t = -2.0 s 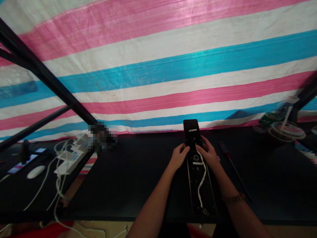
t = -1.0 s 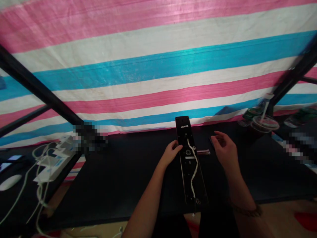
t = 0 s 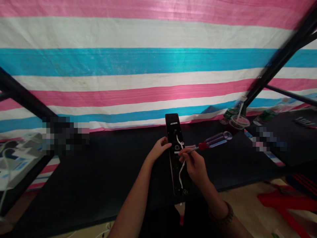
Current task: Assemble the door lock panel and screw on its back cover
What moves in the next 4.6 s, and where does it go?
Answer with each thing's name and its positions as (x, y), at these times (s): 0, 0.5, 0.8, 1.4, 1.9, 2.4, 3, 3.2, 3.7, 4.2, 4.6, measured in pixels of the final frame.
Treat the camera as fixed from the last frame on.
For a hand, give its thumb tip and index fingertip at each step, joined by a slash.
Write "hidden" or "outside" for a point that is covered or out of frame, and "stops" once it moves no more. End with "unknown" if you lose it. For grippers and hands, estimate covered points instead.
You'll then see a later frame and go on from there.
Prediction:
screwdriver with purple and red handle: (204, 145) (201, 151) (203, 154) (209, 153) (221, 120) (191, 100) (178, 96) (182, 96) (180, 97) (183, 95) (182, 94)
left hand: (173, 144)/(171, 142) (173, 144)/(171, 142) (173, 144)/(172, 141) (175, 163)/(175, 159) (151, 165)/(152, 164) (173, 168)/(170, 157) (174, 171)/(173, 158) stops
right hand: (184, 153)/(181, 155) (182, 155)/(178, 157) (184, 155)/(180, 156) (194, 154)/(192, 154) (200, 123)/(199, 124) (182, 106)/(182, 108) (175, 105)/(175, 108) (178, 107)/(176, 108) (178, 106)/(176, 108) (175, 104)/(177, 106) (177, 103)/(175, 104)

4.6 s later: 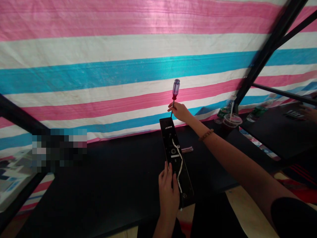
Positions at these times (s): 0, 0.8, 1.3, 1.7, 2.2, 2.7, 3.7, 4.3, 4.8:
screwdriver with purple and red handle: (174, 99) (172, 100) (172, 99) (171, 100) (175, 98) (175, 100) (167, 103) (170, 102) (172, 102)

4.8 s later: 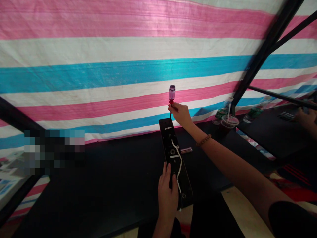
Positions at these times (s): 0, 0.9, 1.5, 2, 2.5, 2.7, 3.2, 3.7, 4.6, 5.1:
black back cover plate: (174, 159) (174, 159) (174, 159) (174, 159) (174, 159) (177, 159) (202, 161) (237, 165) (218, 162) (218, 154)
screwdriver with purple and red handle: (171, 103) (195, 122) (214, 152) (203, 151) (207, 149) stops
small metal plate with round hub: hidden hidden hidden hidden hidden hidden (171, 153) (174, 155) (159, 176) (162, 177)
left hand: (172, 176)/(170, 163) (163, 166)/(161, 158) (145, 170)/(144, 169) (147, 171)/(145, 170) (145, 175)/(141, 171) (145, 177)/(142, 176) (145, 176)/(144, 174) (173, 154)/(173, 149) (158, 175)/(158, 171) (159, 175)/(160, 170)
right hand: (168, 107)/(168, 109) (189, 121)/(188, 123) (206, 150)/(206, 155) (201, 153)/(200, 152) (167, 138)/(164, 133) (169, 136)/(166, 137) unknown

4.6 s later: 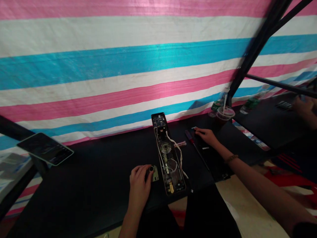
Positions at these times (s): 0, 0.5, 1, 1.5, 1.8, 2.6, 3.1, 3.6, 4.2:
black back cover plate: (212, 156) (206, 152) stops
white connector cable: (180, 153) (180, 153) (180, 153) (180, 153) (181, 153) (181, 154) (179, 147) (192, 148) (192, 152)
left hand: (152, 172)/(152, 167) (154, 171)/(154, 167) (154, 169)/(154, 163) (157, 127)/(157, 129) (156, 128)/(157, 130) (162, 157)/(155, 148) (174, 169)/(166, 157) (174, 168)/(160, 157) (169, 169)/(162, 160)
right hand: (197, 133)/(195, 132) (174, 148)/(170, 143) (179, 146)/(176, 145) (177, 149)/(174, 146) (162, 141)/(159, 140) (165, 131)/(165, 129) (166, 127)/(164, 127) (175, 116)/(174, 116) (172, 145)/(172, 139)

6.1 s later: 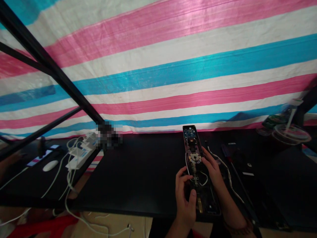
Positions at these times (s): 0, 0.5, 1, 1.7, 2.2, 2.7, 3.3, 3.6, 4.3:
black door lock panel housing: (198, 169) (198, 172) (198, 174) (199, 173) (198, 171) (198, 172) (198, 172) (198, 173) (198, 175)
left hand: (192, 189)/(193, 179) (189, 185)/(182, 173) (186, 183)/(181, 171) (187, 177)/(187, 170) (190, 177)/(186, 166) (190, 178)/(189, 168) (189, 177)/(187, 167) (190, 179)/(188, 167) (189, 190)/(188, 173)
right hand: (202, 157)/(201, 148) (204, 155)/(200, 149) (203, 156)/(200, 151) (203, 157)/(200, 149) (203, 157)/(200, 148) (205, 165)/(203, 157) (206, 171)/(203, 164) (207, 172)/(204, 166) (210, 173)/(206, 166)

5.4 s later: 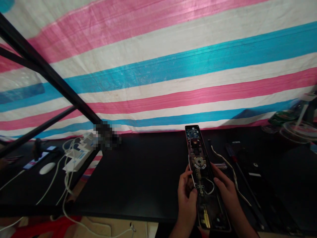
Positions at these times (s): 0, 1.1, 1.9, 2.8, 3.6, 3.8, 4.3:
left hand: (196, 189)/(193, 175) (194, 178)/(191, 172) (195, 178)/(190, 167) (198, 181)/(189, 164) stops

